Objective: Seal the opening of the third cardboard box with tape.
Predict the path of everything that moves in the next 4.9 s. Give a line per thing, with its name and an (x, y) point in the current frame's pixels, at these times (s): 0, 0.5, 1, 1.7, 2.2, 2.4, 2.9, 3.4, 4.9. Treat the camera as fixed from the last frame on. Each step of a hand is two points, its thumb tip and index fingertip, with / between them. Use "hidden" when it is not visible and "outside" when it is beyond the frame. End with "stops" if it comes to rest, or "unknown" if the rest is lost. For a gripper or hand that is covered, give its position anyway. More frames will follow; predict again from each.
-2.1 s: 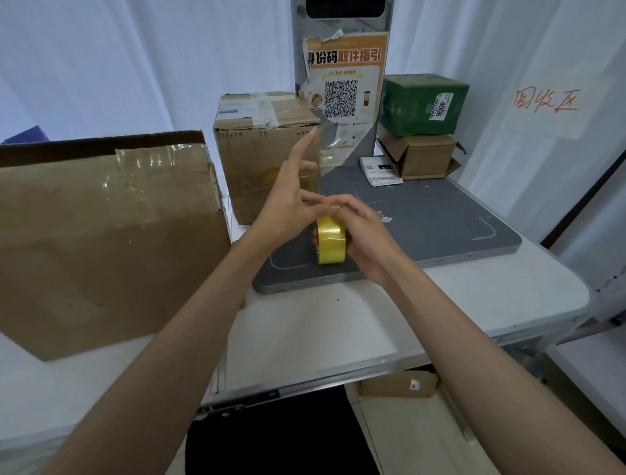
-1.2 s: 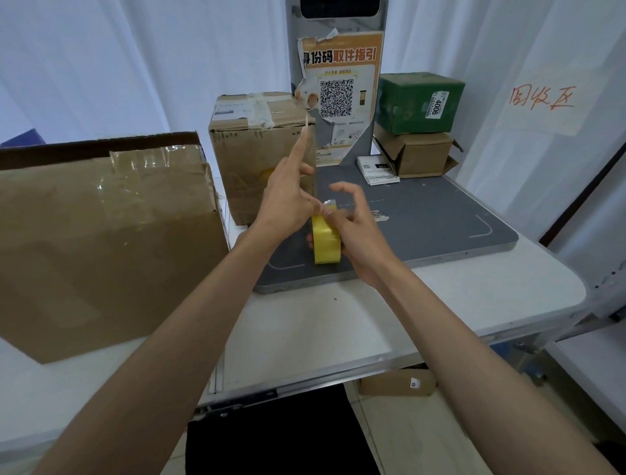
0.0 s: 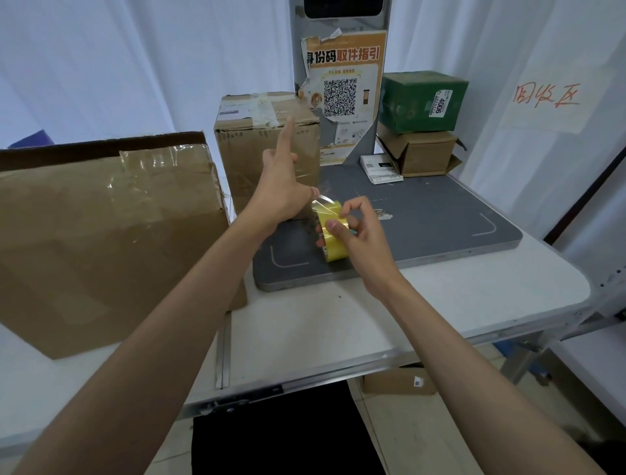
yellow tape roll: (333, 233) (330, 232) (328, 234) (308, 240) (299, 244) stops
short strip of clear tape: (307, 162) (306, 157) (308, 154) (300, 151) (209, 113) (161, 112) (143, 140) (131, 173) (123, 185)
left hand: (318, 192)/(291, 115) (314, 206)/(292, 123) (312, 184)/(302, 119) (302, 119)/(303, 111) (189, 87)/(193, 77) (129, 84)/(135, 75) (107, 150)/(113, 146) (127, 171)/(120, 161) (106, 158)/(102, 160)
right hand: (328, 219)/(343, 217) (324, 223)/(340, 212) (333, 219)/(336, 212) (319, 219)/(327, 213) (222, 95)/(227, 99) (176, 107)/(180, 104) (167, 118)/(172, 110) (124, 145)/(132, 138) (129, 171)/(138, 163)

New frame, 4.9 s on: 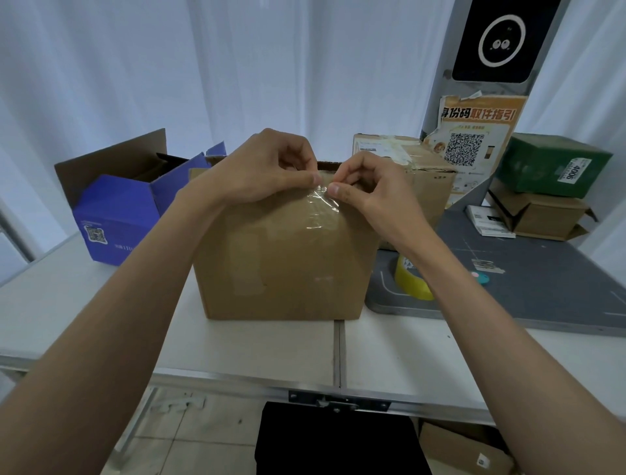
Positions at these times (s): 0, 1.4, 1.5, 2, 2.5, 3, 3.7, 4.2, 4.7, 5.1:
yellow tape roll: (415, 279) (415, 279) (415, 279) (415, 279) (415, 279) (415, 279) (415, 279) (415, 279) (419, 275) (407, 214)
left hand: (321, 178)/(315, 178) (320, 172)/(311, 160) (317, 172)/(315, 164) (323, 170)/(326, 179) (338, 180)/(325, 186) (329, 229)/(322, 205) (337, 193)/(331, 191) (331, 178)/(319, 130) (329, 189)/(321, 186) (330, 195)/(316, 186)
right hand: (329, 189)/(338, 185) (339, 167)/(343, 162) (337, 168)/(333, 167) (326, 173)/(330, 176) (322, 208)/(339, 197) (324, 221)/(326, 201) (330, 172)/(331, 182) (384, 152)/(384, 159) (413, 283)/(417, 277) (417, 227)/(411, 219)

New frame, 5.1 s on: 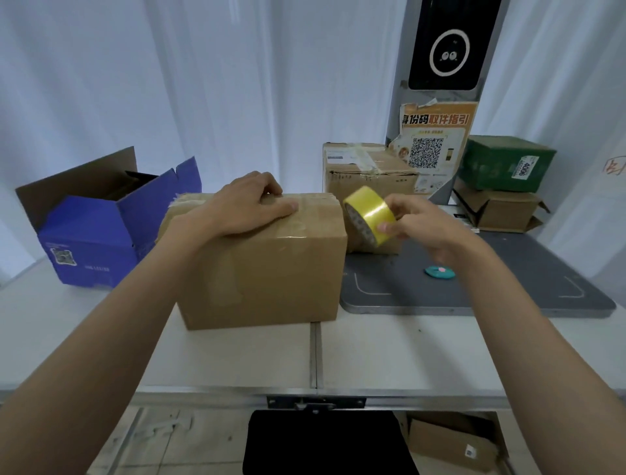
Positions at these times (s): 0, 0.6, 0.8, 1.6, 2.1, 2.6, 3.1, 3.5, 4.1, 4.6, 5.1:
yellow tape roll: (369, 216) (263, 147) (256, 160) (254, 168) (251, 178) (251, 176) (273, 163) (276, 165) (264, 170) (255, 166) (233, 147)
left hand: (296, 202)/(283, 195) (275, 212)/(252, 179) (239, 154)/(236, 152) (219, 147)/(244, 142) (237, 139)/(243, 149) (229, 151)/(231, 150) (233, 135)/(237, 133) (248, 137)/(238, 126) (239, 153)/(240, 152) (232, 106)/(230, 105) (227, 81)/(225, 79)
right hand: (380, 228)/(374, 221) (278, 191)/(279, 178) (279, 202)/(286, 192) (288, 197)/(278, 187) (291, 198)/(262, 179) (290, 162)/(277, 186) (289, 160)/(286, 163) (292, 162)/(294, 165) (284, 158)/(287, 168) (278, 175)/(292, 164) (247, 180)/(247, 178)

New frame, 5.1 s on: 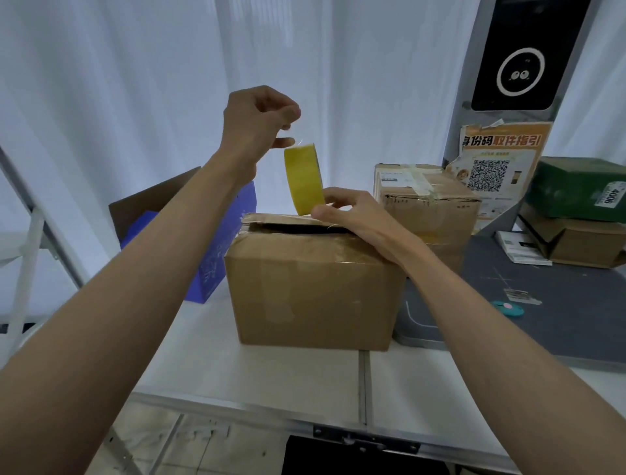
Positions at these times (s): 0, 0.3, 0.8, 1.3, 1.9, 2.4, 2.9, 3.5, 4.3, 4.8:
yellow tape roll: (304, 179) (313, 179) (294, 192) (276, 202) (272, 199) (292, 201) stops
left hand: (295, 113)/(294, 111) (268, 137)/(269, 138) (243, 183)/(238, 189) (229, 211)/(231, 214) (222, 213)/(226, 216) (212, 221)/(216, 222) (218, 234)/(224, 237) (231, 250)/(241, 250) (270, 245)/(252, 210) (282, 260)/(259, 215)
right hand: (309, 206)/(308, 203) (316, 201)/(319, 198) (300, 209)/(313, 190) (279, 211)/(295, 209) (283, 185)/(301, 203) (299, 195)/(313, 194) (301, 191)/(316, 202) (300, 192)/(312, 203) (303, 190)/(314, 200) (293, 191)/(307, 195)

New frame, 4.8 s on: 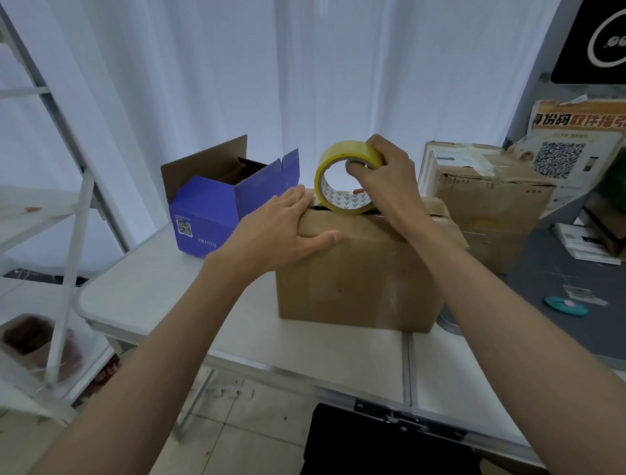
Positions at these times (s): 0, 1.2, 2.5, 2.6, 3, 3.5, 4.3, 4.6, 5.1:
yellow tape roll: (349, 177) (391, 179) (384, 179) (386, 179) (443, 180) (448, 180) (438, 181) (431, 185) (433, 189)
left hand: (339, 233)/(312, 185) (338, 238)/(318, 196) (386, 254)/(359, 201) (385, 254)/(356, 200) (386, 254)/(353, 192) (394, 254)/(364, 189) (434, 261)/(405, 197) (423, 267)/(401, 211) (448, 273)/(397, 212)
right hand: (352, 161)/(366, 167) (411, 165)/(412, 168) (398, 188)/(399, 177) (409, 185)/(403, 172) (467, 173)/(455, 166) (462, 178)/(456, 177) (431, 198)/(431, 197) (434, 195)/(429, 196) (438, 202)/(439, 203)

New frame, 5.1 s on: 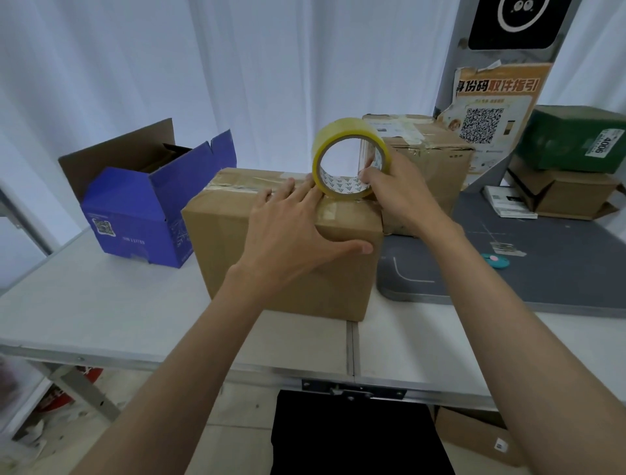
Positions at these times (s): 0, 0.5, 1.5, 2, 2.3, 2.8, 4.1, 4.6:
yellow tape roll: (350, 159) (416, 176) (413, 229) (417, 234) (417, 234) (417, 234) (412, 238) (412, 236)
small teal box cutter: (495, 261) (495, 261) (495, 261) (495, 261) (488, 237) (476, 193) (409, 199) (423, 184)
left hand: (373, 243)/(326, 187) (370, 242)/(332, 175) (367, 242)/(341, 184) (389, 239)/(347, 181) (398, 234)/(356, 180) (418, 174)/(390, 181) (403, 206)/(401, 213) (404, 203)/(396, 208)
right hand: (363, 173)/(364, 174) (441, 172)/(426, 158) (422, 234)/(419, 230) (462, 219)/(432, 222) (485, 256)/(481, 244) (469, 193)/(456, 181) (409, 205)/(393, 198) (413, 196)/(403, 182)

